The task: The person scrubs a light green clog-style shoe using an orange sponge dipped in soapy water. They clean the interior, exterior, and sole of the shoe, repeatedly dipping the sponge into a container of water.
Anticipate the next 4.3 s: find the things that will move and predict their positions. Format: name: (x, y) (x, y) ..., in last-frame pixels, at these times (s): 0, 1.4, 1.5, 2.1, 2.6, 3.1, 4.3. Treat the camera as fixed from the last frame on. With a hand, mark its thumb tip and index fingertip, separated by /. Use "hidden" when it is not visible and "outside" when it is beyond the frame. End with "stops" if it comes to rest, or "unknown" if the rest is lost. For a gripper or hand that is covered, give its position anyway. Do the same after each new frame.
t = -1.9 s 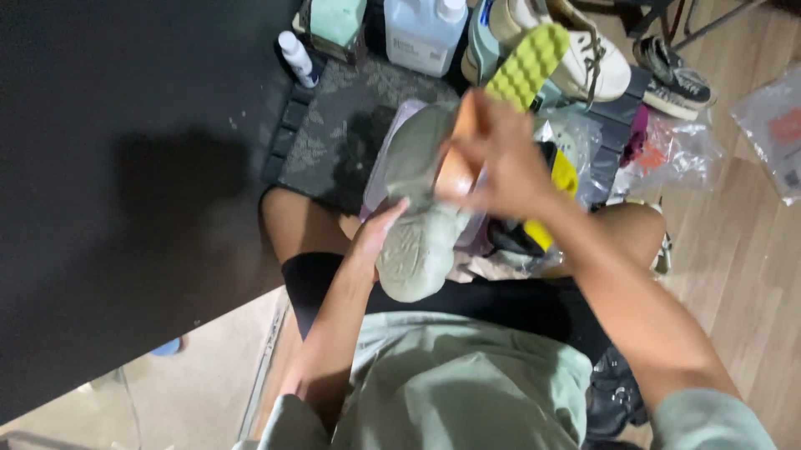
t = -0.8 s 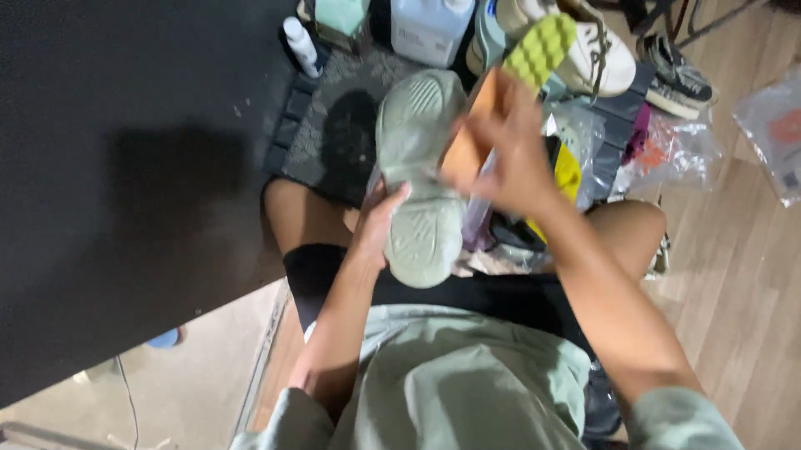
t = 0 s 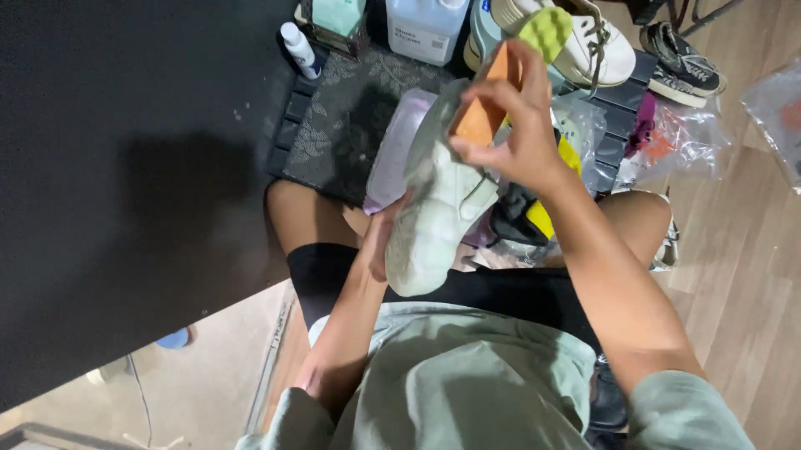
light green clog shoe: (436, 190) (426, 189) (415, 185) (416, 174) (431, 173) (434, 168) (448, 186)
orange scrubbing sponge brush: (484, 100) (465, 110) (435, 156) (462, 133) (518, 118) (475, 193) (561, 159)
left hand: (408, 194)/(431, 198) (405, 197)/(411, 180) (412, 192)/(400, 167) (413, 186)/(380, 163) (405, 189)/(400, 172) (413, 183)/(415, 172) (469, 207)/(426, 124)
right hand: (446, 145)/(467, 100) (431, 161)/(444, 109) (413, 213)/(413, 171) (421, 179)/(443, 133) (507, 116)/(518, 96) (427, 232)/(455, 189) (555, 174)/(581, 132)

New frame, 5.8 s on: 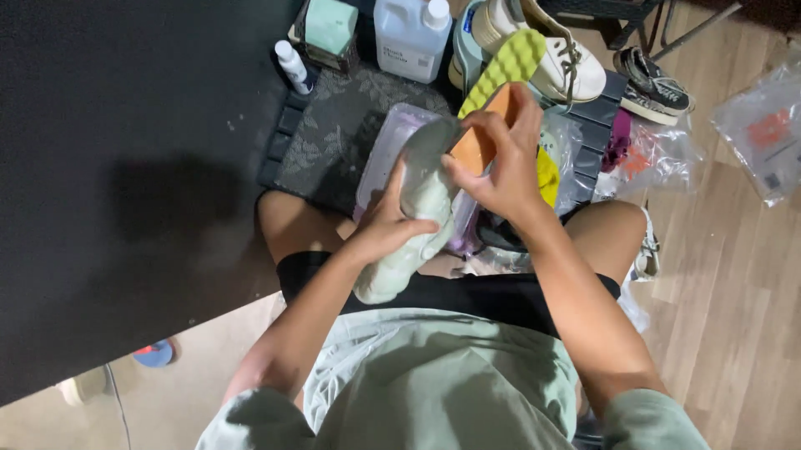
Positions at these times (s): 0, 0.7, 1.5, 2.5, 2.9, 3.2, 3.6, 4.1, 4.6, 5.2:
light green clog shoe: (417, 209) (410, 216) (417, 217) (393, 203) (386, 208) (386, 204) (378, 200) (379, 200) (393, 223) (391, 220)
orange scrubbing sponge brush: (484, 131) (451, 174) (467, 153) (448, 181) (444, 183) (444, 176) (451, 185) (447, 215) stops
left hand: (429, 228)/(402, 155) (450, 227)/(412, 154) (453, 226)/(414, 155) (400, 217)/(369, 179) (357, 191)/(358, 199) (368, 187)/(364, 194) (360, 191)/(360, 189) (353, 159)/(355, 164) (379, 182)/(374, 187) (378, 181)/(360, 181)
right hand: (445, 160)/(465, 127) (408, 216)/(432, 157) (419, 179)/(455, 150) (436, 169)/(441, 172) (424, 201)/(434, 177) (431, 183)/(445, 166) (437, 190)/(457, 168) (420, 226)/(459, 192) (416, 235)/(446, 204) (411, 231)/(443, 199)

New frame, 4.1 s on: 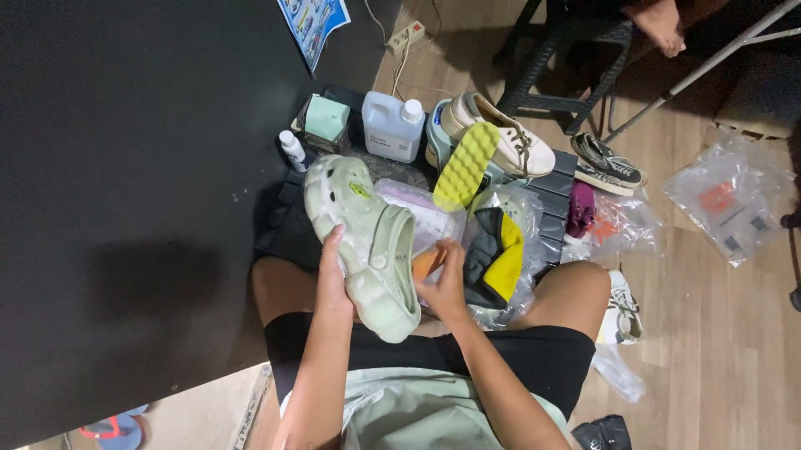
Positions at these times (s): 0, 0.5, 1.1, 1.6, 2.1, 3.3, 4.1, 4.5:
light green clog shoe: (365, 245) (378, 265) (377, 263) (369, 264) (359, 263) (401, 256) (401, 263) (389, 265)
orange scrubbing sponge brush: (428, 261) (431, 262) (428, 259) (423, 252) (422, 260) (451, 213) (459, 220) (448, 218)
left hand: (342, 209)/(345, 217) (365, 228)/(361, 236) (364, 228)/(349, 232) (356, 230)/(342, 231) (338, 233)/(339, 237) (393, 229)/(397, 228) (433, 252)/(397, 199) (420, 267)/(394, 204)
right hand: (405, 273)/(437, 240) (402, 282)/(427, 253) (397, 279)/(424, 248) (409, 278)/(418, 245) (393, 280)/(422, 241) (434, 222)/(461, 190) (444, 233)/(462, 204) (415, 248)/(445, 196)

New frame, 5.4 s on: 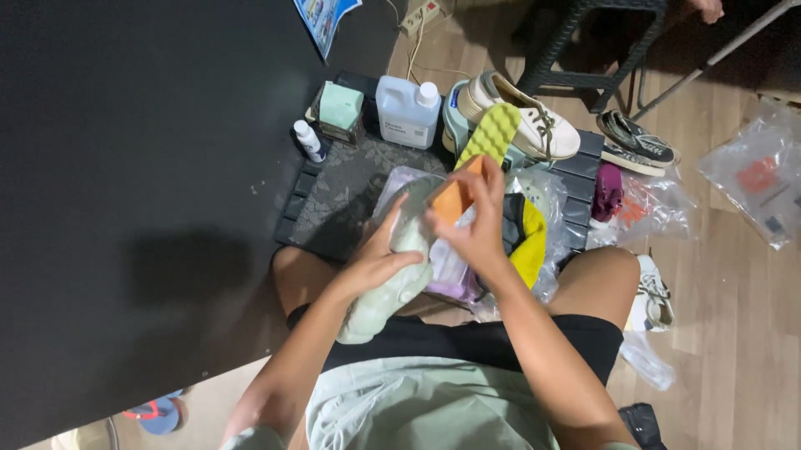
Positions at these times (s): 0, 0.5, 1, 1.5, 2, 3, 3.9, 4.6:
light green clog shoe: (397, 257) (396, 250) (378, 233) (375, 255) (377, 266) (376, 257) (381, 228) (414, 245)
orange scrubbing sponge brush: (457, 194) (471, 196) (434, 228) (439, 218) (444, 239) (441, 236) (461, 226) (459, 211)
left hand: (434, 254)/(415, 189) (424, 246)/(399, 180) (344, 203)/(353, 197) (335, 220)/(344, 214) (328, 231)/(345, 221) (321, 230)/(339, 221) (380, 220)/(338, 177) (436, 241)/(401, 178)
right hand: (422, 217)/(452, 178) (449, 197)/(481, 173) (404, 244)/(424, 216) (419, 235)/(427, 215) (411, 263)/(432, 238) (411, 268)/(428, 238) (450, 229)/(460, 215) (431, 225)/(469, 179)

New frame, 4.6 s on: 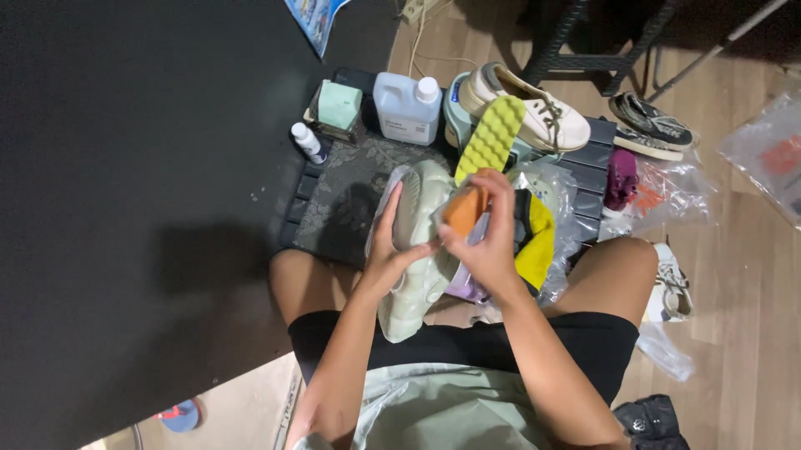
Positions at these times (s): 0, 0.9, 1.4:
light green clog shoe: (418, 247) (406, 267) (404, 267)
left hand: (441, 243)/(402, 178) (431, 276)/(418, 204) (436, 264)/(415, 197)
right hand: (434, 227)/(473, 177) (421, 248)/(441, 211) (416, 245)/(440, 210)

